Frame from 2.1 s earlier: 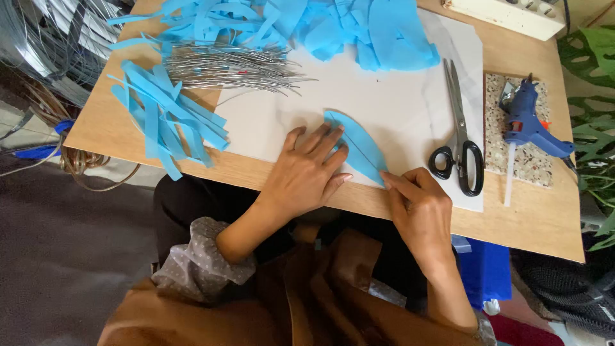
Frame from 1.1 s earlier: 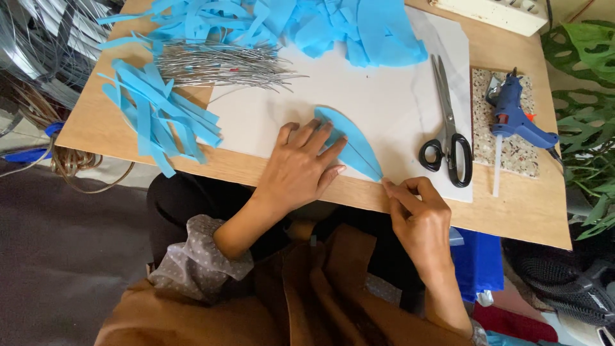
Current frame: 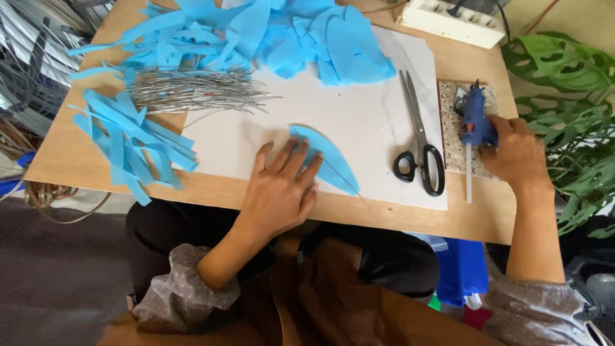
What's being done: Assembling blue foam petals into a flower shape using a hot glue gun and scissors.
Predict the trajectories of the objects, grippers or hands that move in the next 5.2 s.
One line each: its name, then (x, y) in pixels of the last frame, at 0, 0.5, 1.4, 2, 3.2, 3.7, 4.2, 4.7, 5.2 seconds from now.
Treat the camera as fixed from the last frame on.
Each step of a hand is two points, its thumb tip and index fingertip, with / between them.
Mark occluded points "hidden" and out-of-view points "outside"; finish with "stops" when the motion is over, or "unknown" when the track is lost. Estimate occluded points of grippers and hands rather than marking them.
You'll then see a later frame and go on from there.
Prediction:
blue hot glue gun: (476, 122) (568, 96) (328, 116) (328, 116) (334, 126) (338, 132) (347, 135) (348, 141) (364, 141)
left hand: (313, 186)/(319, 155) (311, 188)/(313, 156) (304, 190)/(307, 160) (302, 190)/(306, 160) (304, 188)/(306, 160) (305, 187)/(306, 160) (302, 186)/(301, 159) (303, 188)/(301, 159) (312, 194)/(314, 164)
right hand: (492, 152)/(491, 114) (545, 115)/(572, 98) (332, 132)/(362, 140) (333, 132)/(364, 138) (338, 143)/(375, 150) (344, 147)/(379, 150) (353, 152)/(397, 168) (353, 157)/(398, 167) (365, 155)/(378, 140)

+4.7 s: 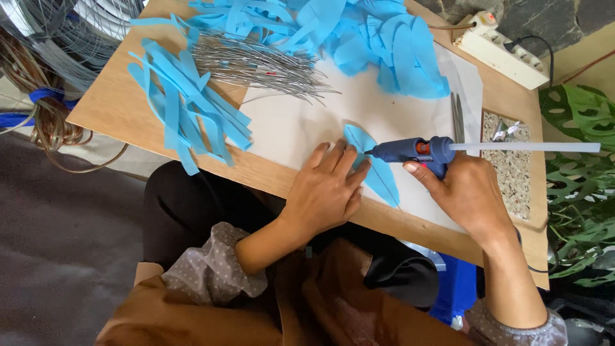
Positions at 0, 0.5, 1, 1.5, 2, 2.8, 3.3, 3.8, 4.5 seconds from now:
blue hot glue gun: (417, 151) (433, 152) (419, 160) (419, 161) (430, 159) (421, 167) (422, 166) (428, 168) (425, 174)
left hand: (359, 187)/(365, 158) (368, 196)/(377, 167) (377, 214)/(380, 173) (380, 214)/(379, 172) (382, 211)/(382, 166) (390, 215)/(381, 179) (389, 214)/(381, 180) (385, 223)/(389, 187) (391, 223)/(386, 186)
right hand: (411, 167)/(452, 186) (430, 168)/(439, 156) (420, 179)/(457, 194) (417, 180)/(453, 195) (426, 177)/(459, 200) (421, 185)/(455, 203) (420, 184)/(452, 200) (425, 185)/(455, 201) (424, 194)/(461, 214)

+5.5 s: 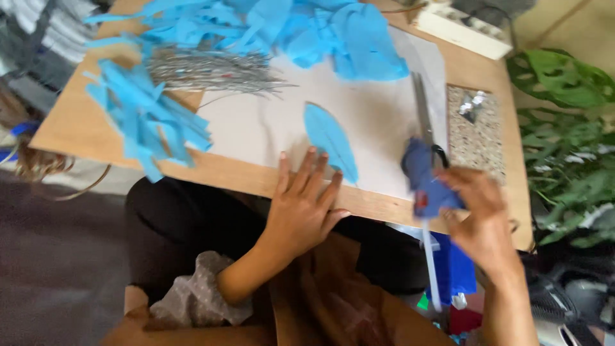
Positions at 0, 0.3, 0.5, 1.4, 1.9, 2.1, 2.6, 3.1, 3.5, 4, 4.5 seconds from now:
blue hot glue gun: (426, 185) (504, 134) (489, 127) (481, 126) stops
narrow blue foam strip: hidden hidden hidden hidden (140, 97) (127, 75) (197, 129) (311, 179) (338, 179) (331, 150) (324, 120)
left hand: (353, 213)/(340, 171) (362, 209)/(348, 171) (354, 223)/(353, 184) (183, 259)/(192, 246) (128, 254)/(142, 239) (96, 246)/(117, 225) (197, 137)/(199, 120) (301, 168)/(302, 159) (323, 165)/(319, 161) (307, 138)/(307, 131) (293, 138)/(300, 126)
right hand: (450, 203)/(443, 172) (507, 161)/(518, 135) (494, 153)/(502, 128) (143, 107)/(131, 99) (149, 106)/(129, 88) (157, 87)/(130, 60) (211, 124)/(214, 143) (301, 193)/(333, 179) (324, 179)/(338, 174) (347, 156)/(341, 157) (330, 118)/(321, 114)

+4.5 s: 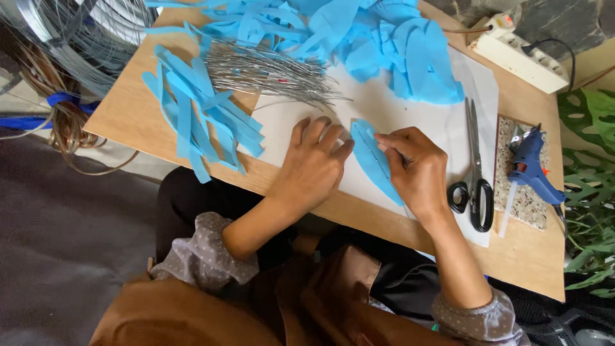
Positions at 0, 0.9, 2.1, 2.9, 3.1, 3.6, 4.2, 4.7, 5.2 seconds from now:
narrow blue foam strip: (377, 143) (371, 146) (379, 157) (380, 162) stops
left hand: (341, 157)/(349, 145) (341, 153)/(350, 146) (354, 158)/(367, 145) (357, 165)/(370, 152) (360, 168)/(370, 156) (361, 166)/(371, 159) (369, 190)/(388, 172) (360, 188)/(380, 170) (362, 178)/(381, 157)
right hand: (384, 142)/(376, 138) (380, 146)/(368, 146) (402, 172)/(382, 165) (404, 178)/(379, 169) (404, 176)/(382, 168) (400, 187)/(390, 186) (408, 199)/(387, 192) (404, 203)/(388, 196) (405, 203)/(389, 193)

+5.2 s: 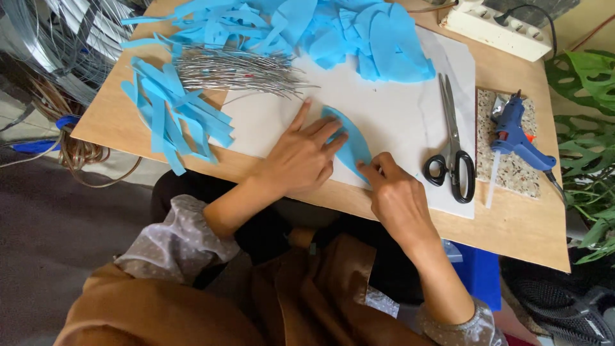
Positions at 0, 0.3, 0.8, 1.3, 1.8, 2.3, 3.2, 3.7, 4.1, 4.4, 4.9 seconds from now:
blue foam petal: (348, 142) (349, 143) (352, 140) (353, 137) stops
blue hot glue gun: (510, 132) (510, 132) (510, 132) (510, 132) (510, 132) (510, 132) (510, 132) (512, 132) (558, 141) (551, 182) (426, 169)
narrow blue foam strip: (349, 145) (349, 145) (353, 143) (360, 144) (359, 146) (356, 143) (356, 139) (361, 134) (362, 131) (359, 131) (356, 133)
thin metal wire: hidden hidden hidden (366, 188) (369, 184) (370, 181) (370, 179) (362, 178) stops
left hand: (331, 158)/(348, 135) (333, 156)/(346, 139) (334, 148)/(352, 137) (356, 171)/(357, 167) (362, 162)/(360, 163) (361, 159)/(359, 161) (362, 159)/(359, 161) (362, 159)/(361, 159) (362, 148)/(358, 149) (360, 148)/(355, 149) (357, 149)/(353, 149)
right hand: (375, 177)/(360, 170) (376, 177)/(358, 170) (370, 174)/(356, 166) (376, 169)/(372, 167) (367, 194)/(375, 187) (378, 189)/(375, 187) (406, 198)/(426, 184) (532, 173)/(533, 132) (550, 157)/(568, 140) (528, 189)/(546, 169) (419, 185)/(443, 200)

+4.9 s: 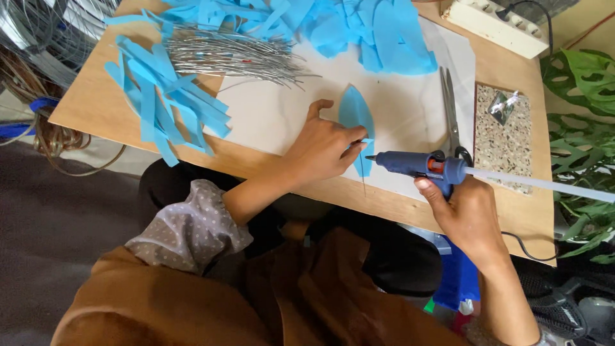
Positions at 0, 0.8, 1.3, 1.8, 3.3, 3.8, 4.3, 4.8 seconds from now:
blue hot glue gun: (429, 166) (424, 163) (427, 172) (425, 173) (427, 196) (544, 159) (515, 129) (515, 129)
right hand: (422, 182)/(445, 198) (417, 181)/(436, 187) (421, 189)/(444, 199) (420, 190)/(443, 200) (423, 212)/(434, 194) (536, 167)/(554, 153) (524, 153)/(535, 125) (374, 154)/(369, 152)

